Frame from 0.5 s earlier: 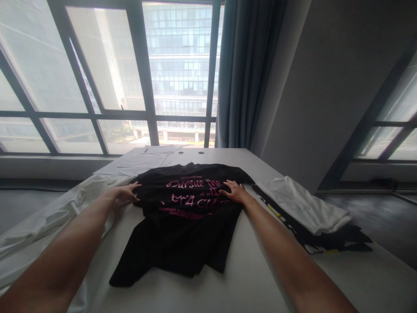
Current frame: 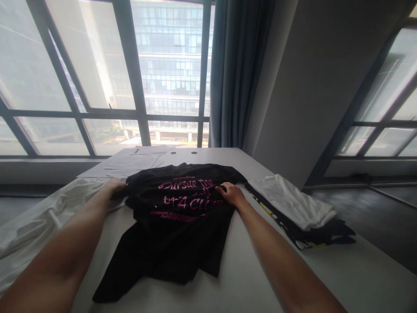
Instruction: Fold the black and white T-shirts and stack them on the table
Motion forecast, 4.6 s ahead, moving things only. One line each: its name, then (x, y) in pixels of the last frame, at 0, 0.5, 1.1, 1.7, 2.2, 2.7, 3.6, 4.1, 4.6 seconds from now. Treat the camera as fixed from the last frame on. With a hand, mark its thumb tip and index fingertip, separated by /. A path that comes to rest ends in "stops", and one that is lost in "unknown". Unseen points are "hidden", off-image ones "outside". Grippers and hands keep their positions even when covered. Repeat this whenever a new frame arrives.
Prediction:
black T-shirt with pink lettering: (180, 213) (180, 213) (181, 217) (182, 227) (184, 257) (188, 244) (191, 240) (192, 235) (188, 235)
right hand: (216, 187)/(220, 186) (222, 182)/(225, 185) (206, 239)/(214, 236) (239, 240)/(243, 239) (285, 275)/(282, 265) (233, 239)/(234, 215) (238, 177)/(243, 178) (239, 175)/(241, 174) unknown

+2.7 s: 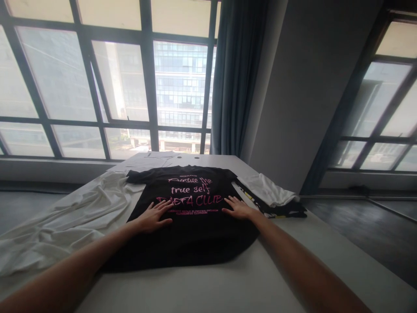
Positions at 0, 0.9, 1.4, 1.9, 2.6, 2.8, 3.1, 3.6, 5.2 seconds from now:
black T-shirt with pink lettering: (190, 211) (192, 215) (193, 214) (190, 209) (189, 214) (188, 214) (186, 213) (189, 212) (177, 211)
left hand: (173, 220)/(176, 205) (169, 193)/(168, 189) (169, 192)/(168, 189) (168, 192)/(168, 188) (168, 192)/(168, 189) (168, 192)/(167, 189) (168, 192)/(168, 188) (168, 192)/(167, 189) (200, 232)/(197, 217)
right hand: (222, 210)/(224, 198) (231, 173)/(235, 175) (232, 173)/(234, 173) unknown

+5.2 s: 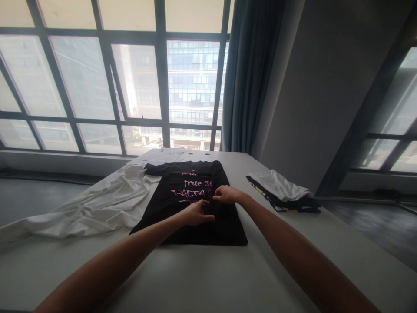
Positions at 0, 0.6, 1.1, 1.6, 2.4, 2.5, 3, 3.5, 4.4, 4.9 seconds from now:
black T-shirt with pink lettering: (192, 200) (193, 201) (194, 203) (195, 205) (207, 205) (208, 205) (204, 205) (203, 207) (204, 200) (205, 197)
left hand: (214, 219)/(210, 207) (182, 181)/(180, 185) unknown
right hand: (212, 201)/(214, 201) (213, 191)/(215, 187) (222, 183)/(222, 186) (222, 184)/(222, 185) (222, 184)/(222, 185) (222, 184)/(222, 185) (222, 185)/(222, 185) (210, 189)/(216, 183) unknown

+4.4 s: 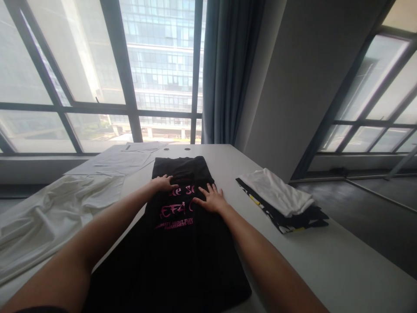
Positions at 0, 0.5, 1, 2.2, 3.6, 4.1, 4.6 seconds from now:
black T-shirt with pink lettering: (185, 219) (185, 213) (184, 212) (189, 223) (187, 224) (190, 230) (192, 228)

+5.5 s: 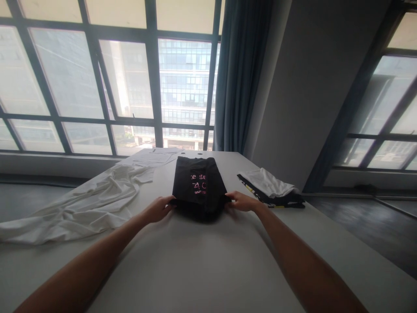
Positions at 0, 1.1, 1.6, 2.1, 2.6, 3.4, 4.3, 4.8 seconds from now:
black T-shirt with pink lettering: (199, 187) (199, 188) (199, 185) (197, 186) (199, 184) (201, 179) (196, 193) (196, 194)
left hand: (176, 204)/(175, 207) (181, 179)/(179, 174) (195, 196)/(194, 189) (187, 193)/(185, 187) (179, 208)/(182, 204) (169, 171)/(172, 174) (194, 187)/(192, 182) (189, 189)/(182, 183)
right hand: (225, 207)/(223, 206) (220, 181)/(221, 174) (204, 191)/(206, 186) (210, 189)/(215, 185) (225, 210)/(219, 201) (231, 170)/(231, 171) (197, 184)/(200, 178) (204, 185)/(208, 180)

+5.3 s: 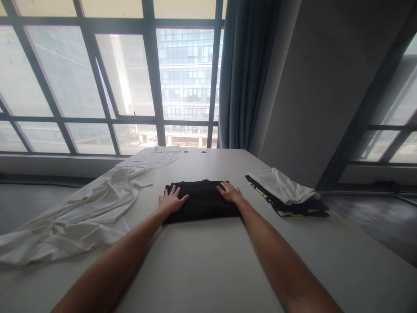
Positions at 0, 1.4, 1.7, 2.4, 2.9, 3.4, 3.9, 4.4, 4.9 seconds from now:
black T-shirt with pink lettering: (201, 200) (215, 173) (240, 165) (244, 165) stops
white T-shirt: (85, 211) (85, 211) (85, 211) (85, 211) (92, 212) (124, 217) (165, 217) (189, 231) (188, 224)
left hand: (189, 196)/(179, 188) (171, 185)/(171, 187) (172, 187)/(172, 190) (169, 187)/(168, 186) (157, 191)/(152, 190) (195, 199)/(199, 200) (172, 201)/(169, 192) (189, 208)/(184, 206) (157, 184)/(161, 183)
right hand: (217, 187)/(221, 183) (231, 161)/(238, 159) (250, 166)/(263, 159) (221, 186)/(224, 177) (207, 198)/(208, 185) (200, 197)/(201, 193) (224, 188)/(226, 182) (212, 181)/(212, 181) (220, 185)/(221, 179)

